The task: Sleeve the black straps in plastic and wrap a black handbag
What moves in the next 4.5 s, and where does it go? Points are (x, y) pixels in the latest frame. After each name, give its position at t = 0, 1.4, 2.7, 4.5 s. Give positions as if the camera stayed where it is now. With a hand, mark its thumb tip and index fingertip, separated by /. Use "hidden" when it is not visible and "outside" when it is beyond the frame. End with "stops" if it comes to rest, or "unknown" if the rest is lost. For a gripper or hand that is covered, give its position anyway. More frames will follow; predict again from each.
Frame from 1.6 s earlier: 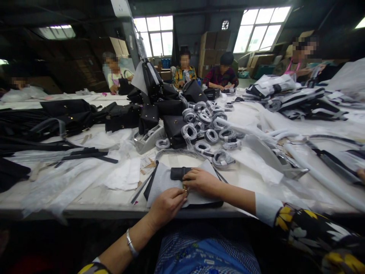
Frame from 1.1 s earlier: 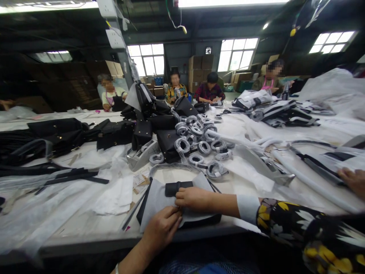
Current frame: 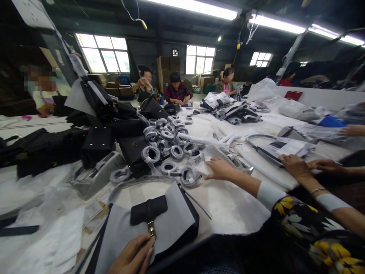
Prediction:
black handbag with white wrapping sheet: hidden (146, 233) (148, 234) (149, 226)
white rectangular foam pad: (216, 156) (156, 220) (151, 235) (152, 230)
right hand: (206, 175)/(206, 164) (159, 237)/(147, 228) (162, 251)/(142, 251) (187, 134)/(184, 126)

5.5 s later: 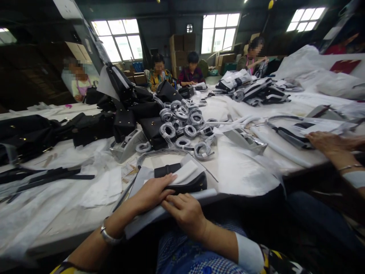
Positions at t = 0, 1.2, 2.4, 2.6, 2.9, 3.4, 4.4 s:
black handbag with white wrapping sheet: (168, 179) (170, 181) (168, 181) (168, 181) (167, 181) (160, 186) (164, 177)
white rectangular foam pad: (174, 178) (171, 179) (172, 181) (171, 181) (170, 182) (164, 181) (161, 178)
long white foam strip: (172, 208) (182, 204) (179, 201) (178, 203) (177, 204) (180, 199) hidden
left hand: (170, 190)/(177, 177) (168, 197)/(179, 179) (175, 193)/(185, 180) (174, 194)/(185, 181) (174, 194)/(186, 181) (176, 194)/(181, 178) (174, 191)/(177, 176)
right hand: (167, 211)/(160, 205) (210, 191)/(203, 187) (199, 193)/(189, 188) (205, 202)/(200, 197) (205, 196)/(204, 191) (189, 189)/(187, 179) (253, 156)/(252, 157)

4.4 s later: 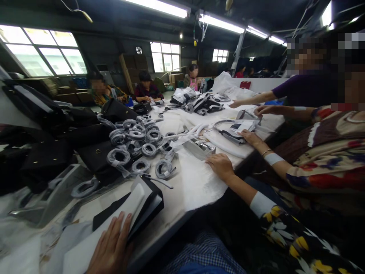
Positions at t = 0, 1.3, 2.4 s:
black handbag with white wrapping sheet: (111, 228) (88, 243) (113, 236)
white rectangular foam pad: (106, 232) (85, 229) (114, 235)
long white foam strip: hidden (128, 263) (157, 240)
left hand: (130, 240)/(130, 218) (112, 232)/(98, 215) (127, 249)/(138, 227)
right hand: (207, 162)/(206, 163) (137, 257)/(126, 240) (146, 165)/(137, 174)

